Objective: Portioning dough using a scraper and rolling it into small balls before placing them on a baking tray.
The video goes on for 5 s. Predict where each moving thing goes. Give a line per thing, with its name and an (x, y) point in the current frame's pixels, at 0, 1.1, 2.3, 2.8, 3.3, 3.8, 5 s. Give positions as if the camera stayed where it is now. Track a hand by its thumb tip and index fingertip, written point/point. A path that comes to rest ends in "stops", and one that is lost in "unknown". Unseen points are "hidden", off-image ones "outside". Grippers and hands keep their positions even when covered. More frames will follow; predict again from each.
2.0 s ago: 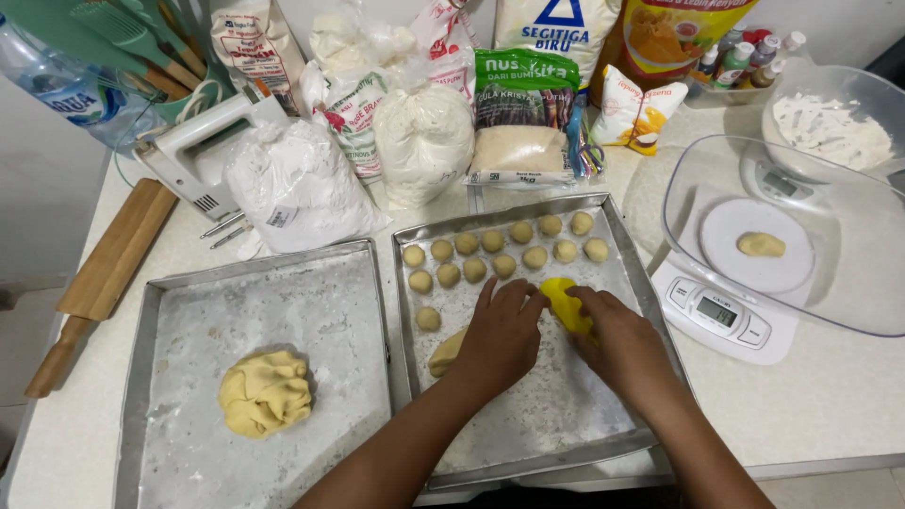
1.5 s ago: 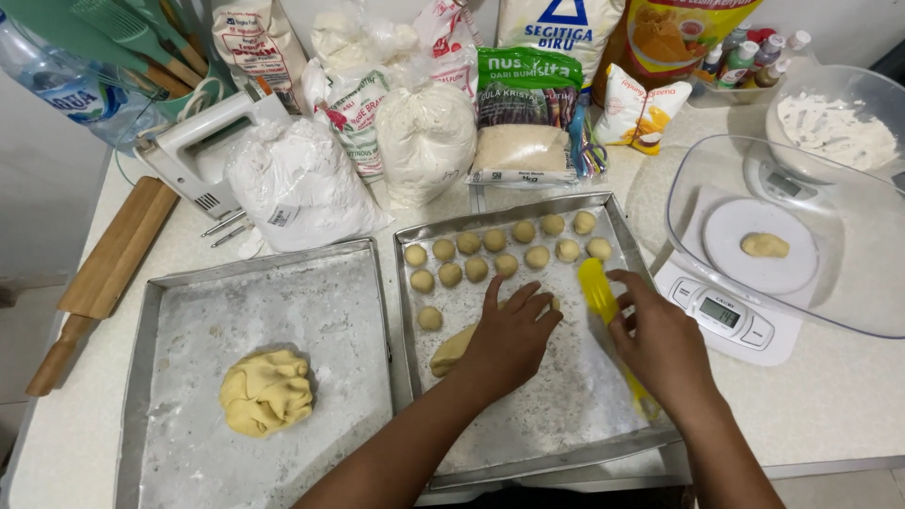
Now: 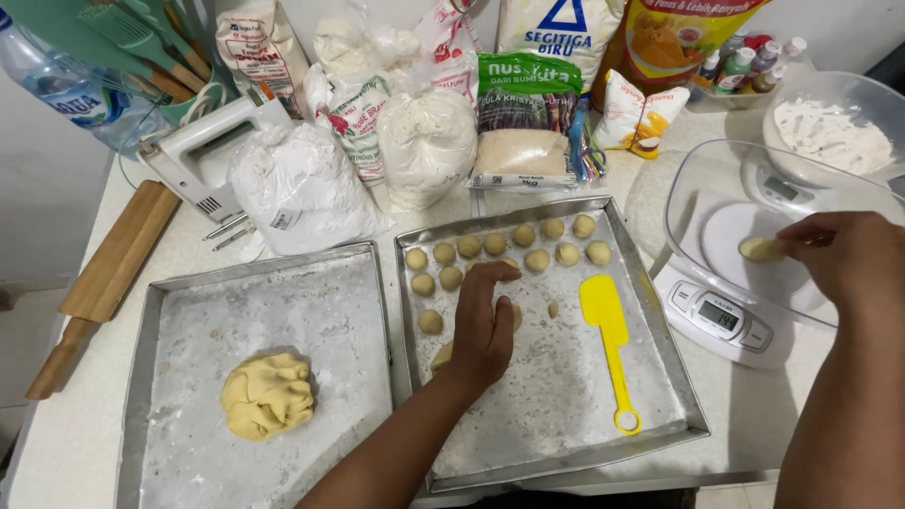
dough log: (444, 358) (447, 356) (455, 384) (515, 370) stops
small dough portion: (761, 249) (761, 250) (760, 254) (554, 272) (550, 268) (550, 267) (550, 278)
left hand: (503, 297)/(517, 277) (527, 316)/(539, 306) (576, 361)/(562, 340) (526, 291)/(520, 265) (504, 284)/(517, 261) (495, 292)/(509, 257) (502, 290)/(516, 256)
right hand: (779, 244)/(783, 234) (568, 280)/(558, 274) (750, 254)/(767, 245) (538, 273)/(529, 256) (542, 268)/(524, 265) (550, 266)/(527, 258) (551, 265)/(539, 262)

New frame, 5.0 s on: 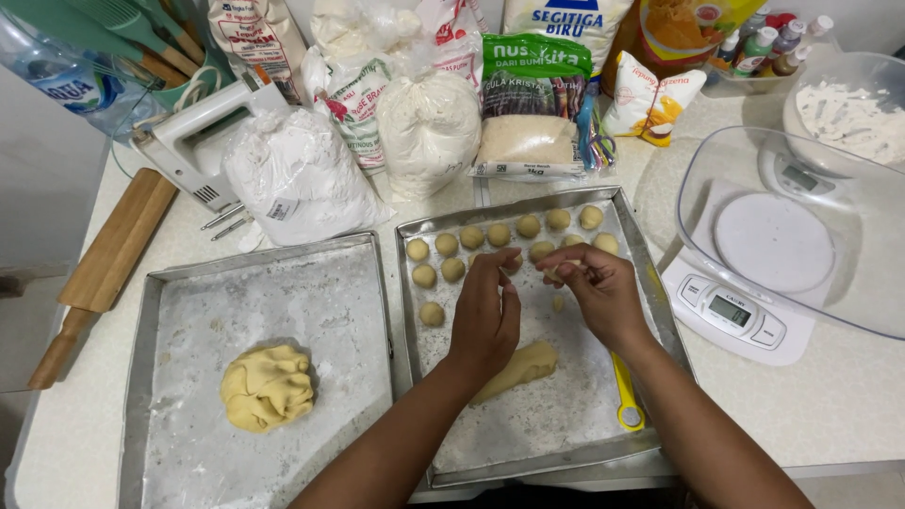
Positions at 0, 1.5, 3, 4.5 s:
small dough portion: (553, 274) (552, 271) (529, 276) (526, 281)
left hand: (503, 285)/(518, 251) (505, 287)/(522, 254) (531, 278)/(530, 265) (517, 270)/(519, 264)
right hand: (554, 261)/(541, 257) (554, 262)/(542, 255) (547, 265)/(522, 280) (518, 290)/(521, 258)

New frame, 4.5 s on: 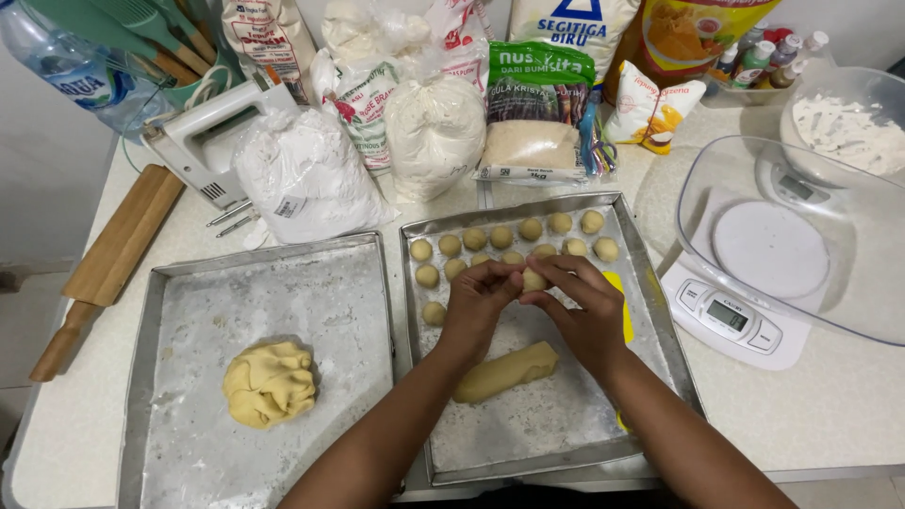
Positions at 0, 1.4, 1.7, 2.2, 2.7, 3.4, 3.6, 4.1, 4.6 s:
yellow plastic spatula: (624, 322) (624, 322) (624, 322) (624, 322) (624, 322) (626, 345) (622, 332) (611, 327) (602, 312)
dough log: (506, 372) (506, 372) (461, 384) (477, 379) (535, 358) (536, 354) (537, 351) (528, 334) (494, 345)
small dough portion: (533, 280) (533, 281) (575, 240) (463, 303) stops
left hand: (523, 270)/(525, 264) (527, 277)/(535, 258) (560, 354)/(557, 347) (523, 380)/(535, 375) (501, 372)/(534, 336) (506, 372)/(539, 342) (542, 377)/(532, 345) (525, 331)/(525, 320) (521, 345)/(522, 310)
right hand: (524, 289)/(529, 258) (538, 277)/(528, 266) (563, 250)/(572, 223) (470, 318)/(457, 301) (567, 313)/(557, 312) (600, 333)/(574, 307) (599, 333)/(617, 297) (602, 344)/(620, 291) (600, 329)/(601, 294)

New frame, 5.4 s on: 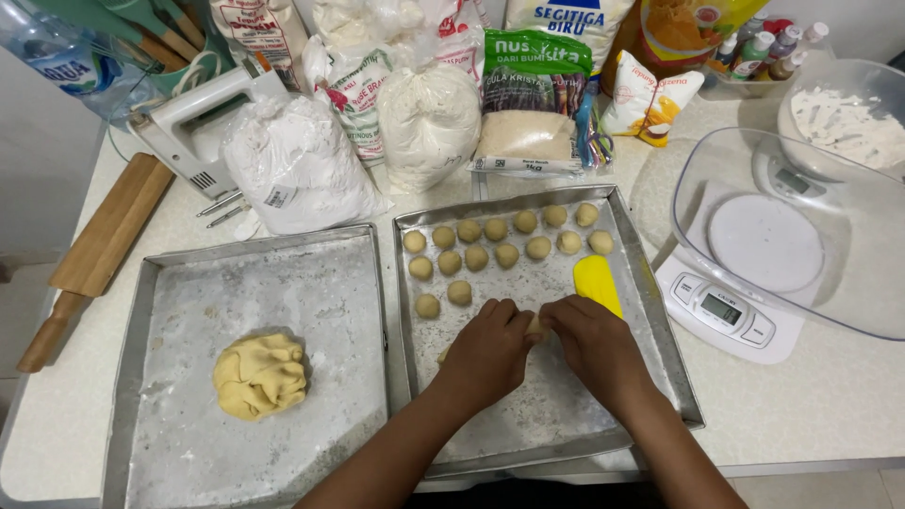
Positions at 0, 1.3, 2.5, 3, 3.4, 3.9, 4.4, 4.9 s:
yellow plastic spatula: (601, 294) (566, 306) (518, 296) (551, 294) (532, 304) (539, 292) (550, 319) (546, 300)
dough log: (492, 339) (518, 317) (507, 324) (510, 320) (509, 324) (509, 321) (511, 322) (522, 326)
small dough portion: hidden hidden hidden hidden hidden (534, 313) (541, 292) hidden
left hand: (532, 338)/(528, 322) (534, 328)/(527, 306) (530, 323)/(525, 318) (532, 322)/(519, 318) (532, 323)/(516, 323) (524, 325)/(510, 323) (520, 320)/(519, 310) (522, 339)/(522, 321)
right hand: (550, 318)/(537, 320) (572, 318)/(570, 283) (540, 305)/(532, 316) (562, 300)/(550, 295) (552, 315)/(541, 324) (549, 302)/(542, 301) (557, 338)/(549, 330) (552, 313)/(551, 325)

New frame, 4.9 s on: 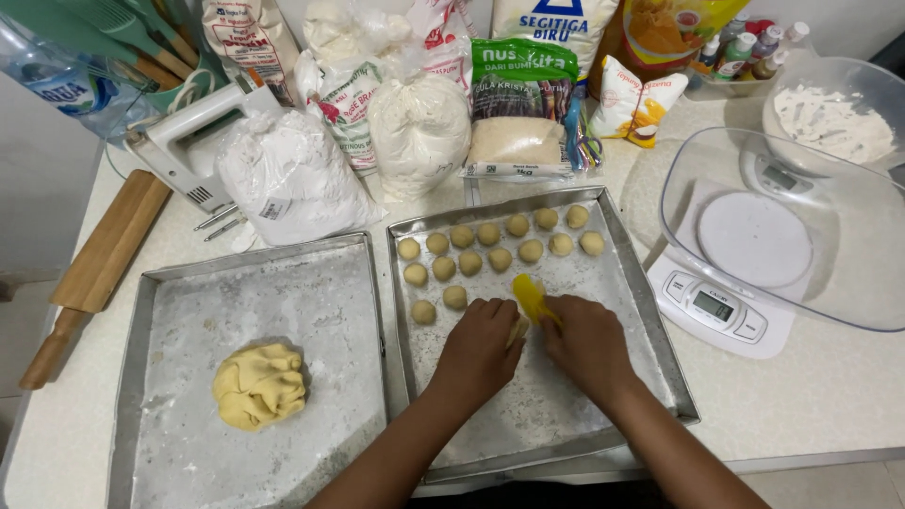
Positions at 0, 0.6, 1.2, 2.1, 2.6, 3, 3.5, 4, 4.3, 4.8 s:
yellow plastic spatula: (536, 304) (556, 317) (506, 298) (600, 348) stops
small dough portion: hidden hidden (541, 289) (541, 289) (532, 303) (538, 292) (567, 273) (532, 245) (524, 268) (515, 265)
left hand: (515, 343)/(515, 326) (523, 324)/(514, 316) (509, 327)/(506, 331) (514, 329)/(517, 311) (514, 331)/(513, 311) (511, 333)/(512, 312) (519, 319)/(522, 300) (490, 272)/(499, 236) (497, 272)/(506, 238) (505, 273)/(502, 257)
right hand: (545, 316)/(544, 329) (550, 321)/(554, 300) (522, 321)/(518, 310) (543, 313)/(549, 279) (525, 320)/(519, 292) (535, 302)/(529, 277) (558, 273)/(551, 255) (513, 267)/(519, 217) (527, 262)/(514, 257) (513, 276)/(503, 242)

